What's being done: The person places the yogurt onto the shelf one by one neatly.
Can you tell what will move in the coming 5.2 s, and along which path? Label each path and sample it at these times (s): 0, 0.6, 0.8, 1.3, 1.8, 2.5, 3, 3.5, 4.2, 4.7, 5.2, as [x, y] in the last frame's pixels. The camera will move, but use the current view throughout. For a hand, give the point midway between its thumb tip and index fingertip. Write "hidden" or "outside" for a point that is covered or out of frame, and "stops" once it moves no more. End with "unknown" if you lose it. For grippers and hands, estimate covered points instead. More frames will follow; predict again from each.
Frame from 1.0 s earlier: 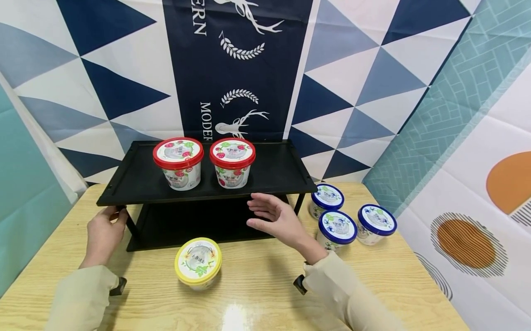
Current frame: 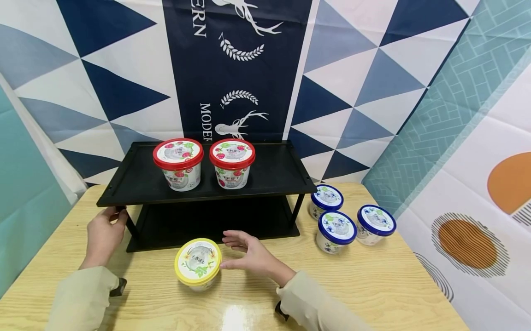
yogurt cup with yellow lid: [198, 264] [198, 264] [198, 264] [198, 264] [199, 264] [199, 264] [208, 259] [230, 237] [253, 224] [272, 204] [283, 185]
right hand: [230, 247] [223, 258] [221, 260] [215, 262] [211, 265] [212, 266] [221, 260] [242, 240] [265, 226] [283, 206] [294, 185]

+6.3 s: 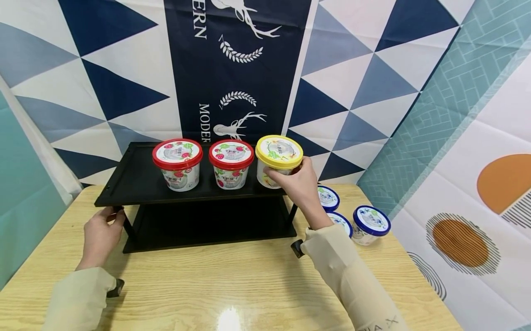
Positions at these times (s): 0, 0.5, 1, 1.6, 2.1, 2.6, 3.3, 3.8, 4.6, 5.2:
right hand: [288, 161] [287, 161] [286, 162] [285, 161] [285, 162] [284, 162] [294, 166] [313, 171] [344, 194] [352, 220]

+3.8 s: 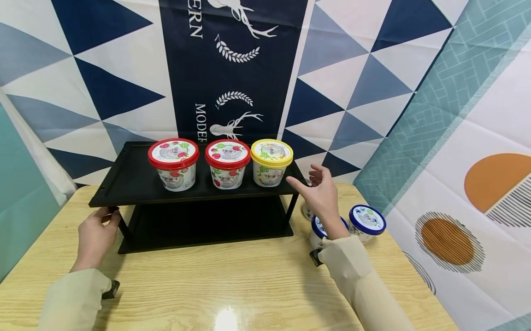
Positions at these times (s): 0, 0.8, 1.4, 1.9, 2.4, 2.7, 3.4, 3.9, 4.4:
right hand: [309, 171] [340, 194] [348, 219] [343, 232] [337, 234] stops

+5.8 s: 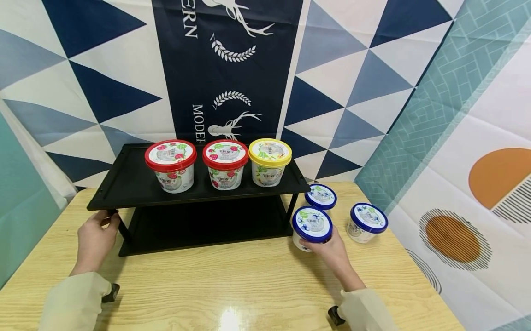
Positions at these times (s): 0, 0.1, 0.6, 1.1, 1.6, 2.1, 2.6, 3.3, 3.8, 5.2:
yogurt cup with blue lid: [311, 229] [309, 228] [296, 225] [284, 223] [275, 221] [267, 220] [258, 219] [249, 220] [240, 219] [206, 217]
right hand: [322, 230] [319, 229] [305, 227] [294, 223] [285, 223] [276, 221] [268, 220] [259, 220] [250, 220] [216, 216]

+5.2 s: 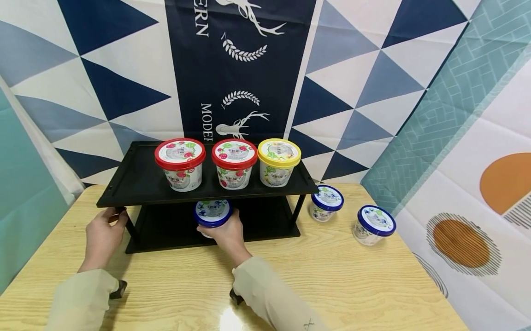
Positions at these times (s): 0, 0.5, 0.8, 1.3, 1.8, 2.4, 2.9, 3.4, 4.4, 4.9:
yogurt cup with blue lid: [213, 217] [196, 217] [190, 218] stops
right hand: [223, 215] [208, 216] [201, 218] [202, 224] [229, 218] [290, 211] [339, 214] [376, 221] [387, 228] [386, 228]

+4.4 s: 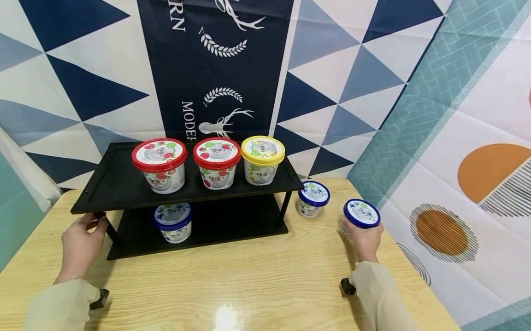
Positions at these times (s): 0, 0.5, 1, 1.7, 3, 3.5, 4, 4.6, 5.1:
yogurt cup with blue lid: [360, 219] [360, 219] [361, 220] [351, 222] [314, 223] [297, 222] [283, 220] [270, 218] [259, 217]
right hand: [372, 221] [371, 221] [372, 222] [361, 223] [324, 224] [307, 224] [293, 221] [280, 219] [269, 218]

